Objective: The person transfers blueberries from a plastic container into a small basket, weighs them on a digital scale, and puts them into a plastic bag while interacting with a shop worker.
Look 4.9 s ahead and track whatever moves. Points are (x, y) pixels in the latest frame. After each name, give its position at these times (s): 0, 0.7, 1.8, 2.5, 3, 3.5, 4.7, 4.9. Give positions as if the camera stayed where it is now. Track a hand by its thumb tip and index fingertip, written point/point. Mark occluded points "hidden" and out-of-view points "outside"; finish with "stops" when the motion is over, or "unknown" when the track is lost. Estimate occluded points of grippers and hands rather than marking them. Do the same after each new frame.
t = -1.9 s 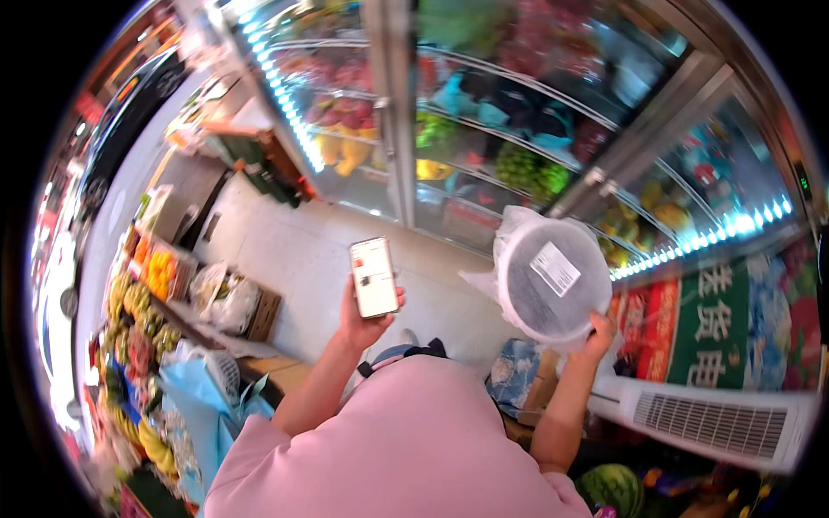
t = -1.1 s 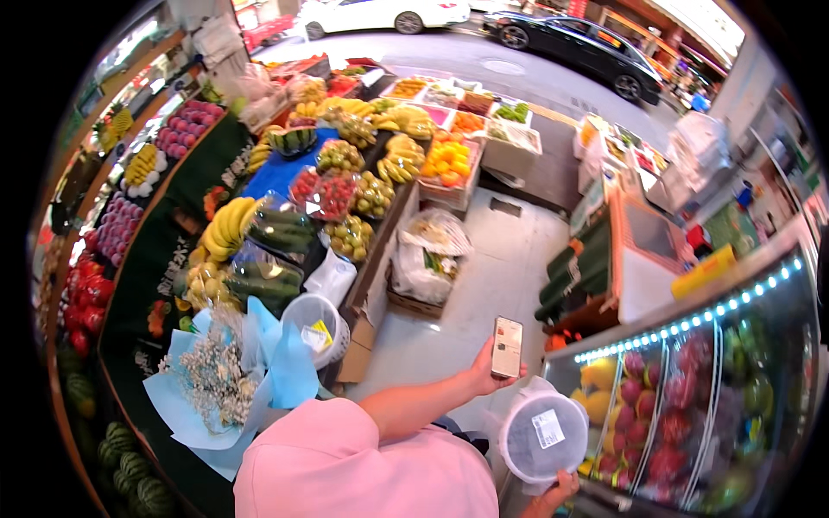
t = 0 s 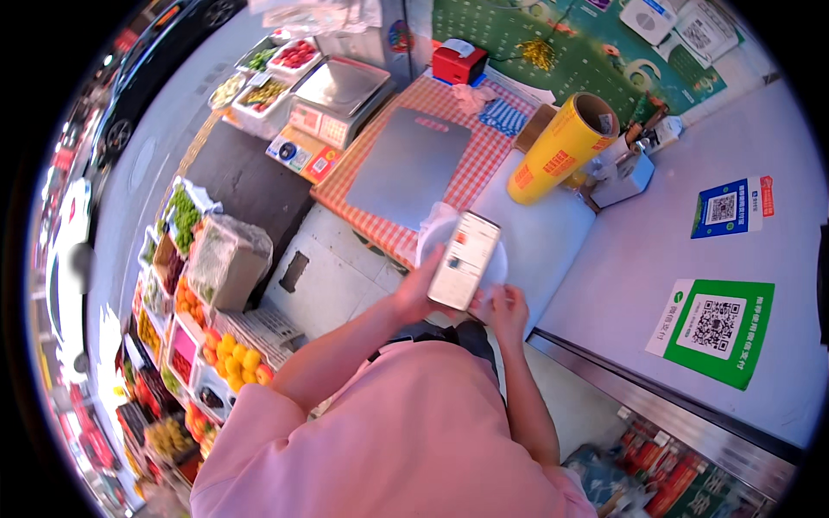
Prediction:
smartphone: (464, 260) (533, 275) (534, 259) stops
white plastic basket of blueberries: (461, 256) (470, 245) (470, 238) (460, 242) (462, 243) (464, 242) (457, 234) (457, 234)
white mesh cover with white label: (440, 233) (467, 236) (465, 227) (491, 224) (522, 219) (523, 217) (472, 216) (462, 221)
left hand: (436, 244)/(477, 263) (465, 260)/(470, 259) (455, 229)/(456, 231) (437, 242)/(437, 236) (439, 259)/(441, 251) (443, 257)/(444, 250) (450, 204)/(451, 226) (419, 215)/(422, 226)
right hand: (501, 296)/(501, 293) (554, 284)/(541, 272) (437, 252)/(448, 231) (495, 239)/(505, 235) (525, 217)/(530, 212) (522, 216)/(529, 209) (464, 245)/(472, 226) (458, 259)/(465, 228)

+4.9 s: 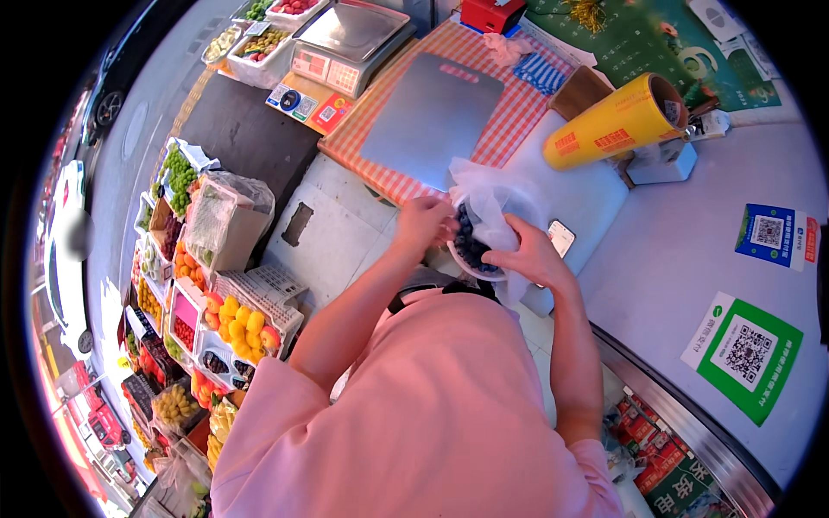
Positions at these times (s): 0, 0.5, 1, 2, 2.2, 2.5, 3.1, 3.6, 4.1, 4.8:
white plastic basket of blueberries: (494, 237) (494, 237) (494, 237) (497, 230) (498, 233) (502, 234) (499, 229) (482, 327) (564, 471) (615, 499)
white mesh cover with white label: (494, 212) (486, 232) (492, 231) (494, 229) (496, 231) (495, 227) (485, 218) (466, 305) (559, 450) (611, 491)
left hand: (448, 202)/(448, 212) (448, 235)/(433, 207) (470, 216)/(475, 218) (454, 230)/(446, 209) (467, 258)/(445, 206) (454, 265)/(441, 199) (453, 206)/(442, 200) (438, 282)/(441, 281) (570, 432)/(565, 427) (654, 439)/(648, 437)
right hand: (489, 253)/(495, 218) (512, 248)/(501, 222) (484, 252)/(501, 216) (511, 262)/(547, 234) (500, 274)/(545, 238) (494, 277)/(542, 234) (523, 236)/(530, 242) (497, 336)/(491, 335) (548, 472)/(544, 470) (598, 506)/(597, 507)

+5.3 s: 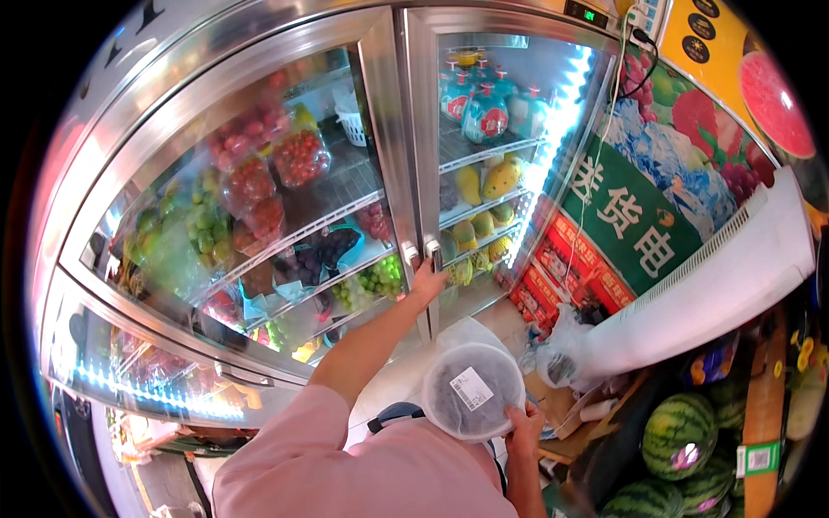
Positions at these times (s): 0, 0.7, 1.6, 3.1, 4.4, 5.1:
white plastic basket of blueberries: (474, 391) (485, 323) hidden hidden (444, 121) (393, 101)
white mesh cover with white label: (471, 387) (483, 331) hidden hidden (439, 102) (392, 84)
white perforated plastic basket: (351, 120) (351, 120) (351, 120) (353, 111) (346, 151) (346, 151)
plain white mesh cover: (347, 100) (347, 100) (347, 100) (355, 91) (317, 173) (326, 169)
steel-framed glass fridge door: (499, 162) (609, 192) (628, 180) stops
steel-framed glass fridge door: (259, 214) (259, 214) (293, 212) (279, 196) (274, 207) (261, 209)
left hand: (446, 272)/(439, 261) (508, 354)/(508, 343) (426, 314)/(423, 311) (442, 282)/(437, 282) (429, 292)/(422, 296) (426, 293)/(425, 292)
right hand: (509, 410)/(508, 407) (548, 331)/(526, 323) (479, 124)/(483, 131) (390, 107)/(388, 101) (468, 121)/(469, 136) (397, 87)/(398, 95)

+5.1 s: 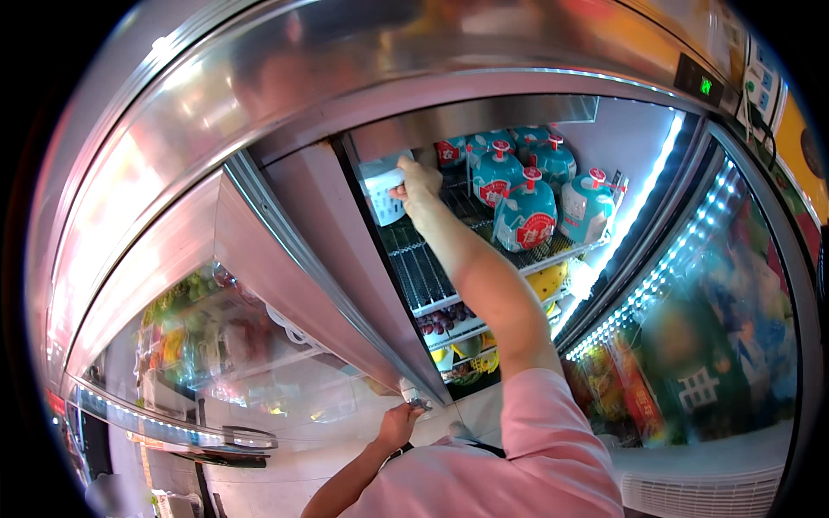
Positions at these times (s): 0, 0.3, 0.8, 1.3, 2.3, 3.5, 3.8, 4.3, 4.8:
white plastic basket of blueberries: (385, 188) (368, 189) (343, 193) (343, 193) (343, 193) hidden hidden hidden hidden
white mesh cover with white label: (381, 167) (358, 176) (321, 192) (321, 192) (321, 192) hidden hidden hidden hidden
white perforated plastic basket: (295, 325) (295, 325) (293, 316) (270, 275) (447, 505) outside outside (168, 517) (146, 456)
plain white mesh cover: (302, 286) (308, 284) (317, 280) (314, 219) (427, 513) outside outside outside (144, 454)
steel-framed glass fridge door: (233, 330) (226, 357) (279, 323) (287, 314) (296, 315) hidden hidden hidden hidden
left hand: (420, 410)/(420, 406) (424, 413)/(419, 413) (433, 411)/(428, 405) (436, 403)/(431, 398) (436, 402)/(430, 400) outside outside outside outside
right hand: (398, 158)/(401, 168) (383, 152)/(383, 159) (383, 201)/(383, 207) (459, 196)/(461, 206) (520, 493)/(512, 490) (260, 516)/(260, 514) (227, 514)/(232, 517) (171, 496)/(174, 495) (152, 445)/(154, 448)

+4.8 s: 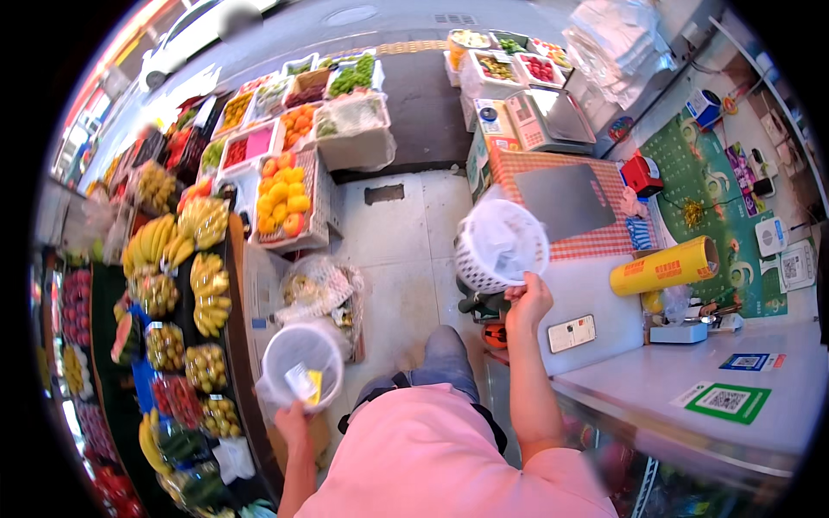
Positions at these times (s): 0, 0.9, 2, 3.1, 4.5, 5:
white perforated plastic basket: (501, 246) (611, 226) stops
plain white mesh cover: (504, 236) (619, 223) stops
white plastic basket of blueberries: (304, 366) (546, 182) (560, 163) (546, 186) (553, 173) (553, 173)
white mesh cover with yellow and white labels: (302, 379) (538, 179) (558, 188) (589, 276) stops
left hand: (300, 401)/(301, 400) (527, 167)/(515, 174) (541, 158)/(544, 164) (528, 164)/(521, 164) (525, 153)/(521, 158) (523, 150)/(520, 154)
right hand: (529, 273)/(526, 284) (576, 206)/(568, 208) (559, 222)/(556, 227) (566, 209)/(562, 217) (585, 227)/(573, 234) (601, 238)/(596, 235)

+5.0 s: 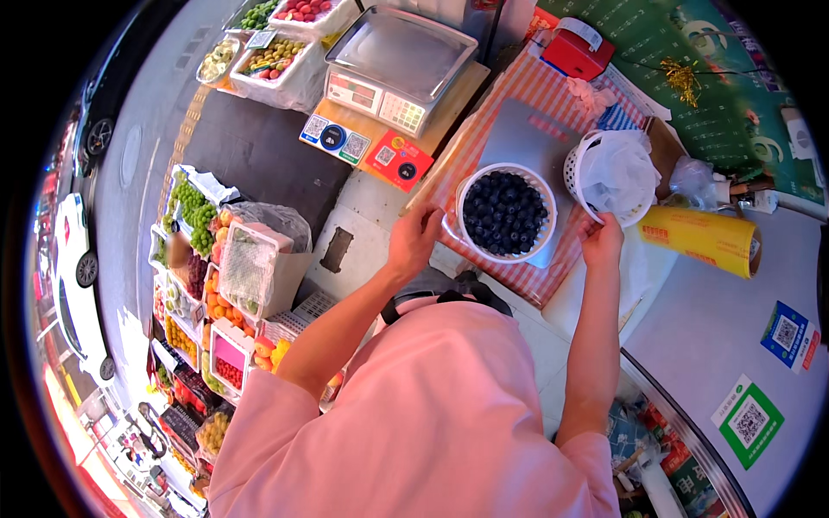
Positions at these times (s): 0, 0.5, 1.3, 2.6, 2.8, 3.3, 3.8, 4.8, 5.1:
white perforated plastic basket: (610, 177) (587, 176) (612, 218) (555, 181) (554, 181) (561, 177) (562, 179) (579, 162) (608, 163)
plain white mesh cover: (618, 174) (598, 178) (600, 108) (564, 118) stops
left hand: (442, 214)/(441, 213) (578, 204)/(584, 168) (586, 100)/(577, 81) (479, 170)/(494, 164) (479, 172)/(491, 171) (480, 174)/(491, 166) stops
right hand: (602, 211)/(592, 208) (586, 224)/(569, 221) (606, 259)/(589, 256) (568, 233)/(601, 215) (565, 234)/(596, 216) (572, 230)/(604, 217) (571, 228)/(604, 217) (591, 217)/(619, 201) (606, 209)/(604, 197)

